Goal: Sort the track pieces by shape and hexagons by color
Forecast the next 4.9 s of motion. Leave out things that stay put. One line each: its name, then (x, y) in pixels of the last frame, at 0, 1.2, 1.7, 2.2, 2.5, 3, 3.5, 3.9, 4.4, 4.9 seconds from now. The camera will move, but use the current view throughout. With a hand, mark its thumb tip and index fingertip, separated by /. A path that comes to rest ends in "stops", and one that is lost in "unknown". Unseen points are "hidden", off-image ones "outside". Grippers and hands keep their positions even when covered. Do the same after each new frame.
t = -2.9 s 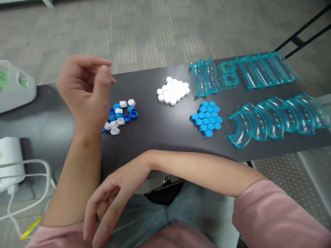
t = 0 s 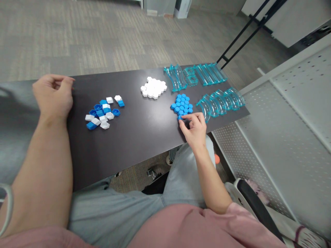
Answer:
blue hexagon piece: (116, 112) (118, 115) (158, 124) (169, 122) (169, 123) (174, 116) (176, 115) stops
right hand: (181, 120)/(181, 117) (122, 120)/(116, 112) (156, 127)/(156, 120) (168, 124)/(167, 116) (172, 125)/(172, 120) (177, 119)/(175, 114) (178, 118)/(179, 112) (179, 118)/(182, 114) (178, 116)/(178, 113) (180, 119)/(183, 113)

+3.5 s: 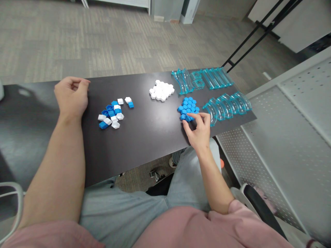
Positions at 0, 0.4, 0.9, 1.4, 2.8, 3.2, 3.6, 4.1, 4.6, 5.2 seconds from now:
white hexagon piece: (115, 125) (115, 125) (115, 125) (115, 125) (159, 67) (148, 81) (149, 86) (154, 84) (159, 82) (160, 82)
right hand: (185, 121)/(186, 115) (186, 120)/(189, 116) (184, 118)/(185, 116) (186, 121)/(189, 116) (152, 69)/(152, 66) (145, 81)/(147, 81) (148, 80)/(149, 81) (154, 81)/(153, 81) (159, 77)/(157, 76) (162, 77)/(158, 79)

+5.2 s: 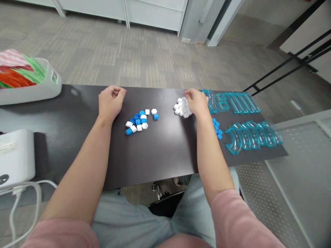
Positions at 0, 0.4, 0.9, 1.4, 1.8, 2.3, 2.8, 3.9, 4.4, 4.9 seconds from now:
white hexagon piece: (154, 112) (154, 112) (160, 107) (170, 102) (173, 102) (176, 102) (176, 102) hidden hidden hidden
blue hexagon piece: (156, 117) (156, 117) (156, 117) (156, 117) (156, 117) (156, 117) (156, 117) (154, 116) (155, 128) (200, 151)
right hand: (187, 95)/(183, 95) (161, 105)/(160, 102) (161, 104)/(160, 104) (177, 99)/(170, 99) (177, 100)/(172, 99) (181, 99)/(175, 99) (177, 99)/(175, 97) (151, 119)/(151, 116) (153, 129)/(154, 128) (200, 154)/(200, 154)

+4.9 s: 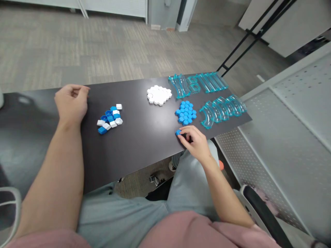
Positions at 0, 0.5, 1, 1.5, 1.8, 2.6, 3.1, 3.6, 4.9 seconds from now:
blue hexagon piece: (178, 133) (190, 127) stops
white hexagon piece: (119, 121) (119, 121) (119, 121) (119, 121) (119, 120) (149, 98) (153, 109) (153, 109) (154, 105)
right hand: (179, 135)/(179, 136) (191, 129)/(190, 129) (190, 128)/(190, 127) (169, 137)/(169, 131) (131, 131)/(122, 121) (148, 101)/(148, 98) (152, 111)/(154, 109) (153, 112)/(156, 109) (154, 107)/(155, 104)

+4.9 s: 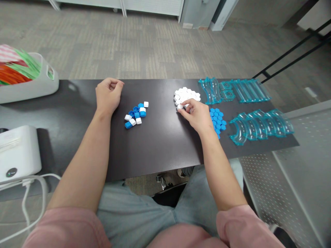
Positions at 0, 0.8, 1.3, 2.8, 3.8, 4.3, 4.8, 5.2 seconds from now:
right hand: (179, 110)/(180, 106) (179, 110)/(181, 108) (176, 110)/(180, 107) (184, 111)/(181, 109) (184, 111)/(184, 110) (184, 110)/(186, 110) (174, 114)/(176, 113) (148, 119)/(139, 110)

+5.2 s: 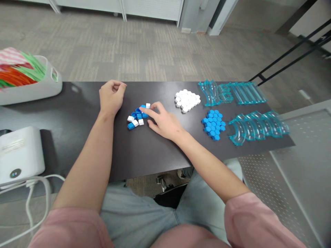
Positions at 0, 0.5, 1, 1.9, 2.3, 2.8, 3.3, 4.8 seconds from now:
white hexagon piece: (144, 111) (155, 113) (165, 112) (171, 112) (174, 112) (179, 109) stops
blue hexagon piece: (145, 116) (151, 117) (151, 117) (151, 117) (151, 117) (151, 117) (151, 117) (169, 127)
right hand: (150, 120)/(140, 111) (152, 121)/(152, 114) (162, 117)/(164, 111) (171, 124)/(168, 114) (170, 127)/(169, 112) (169, 125)/(174, 109) (170, 124)/(176, 108) (166, 127)/(163, 125)

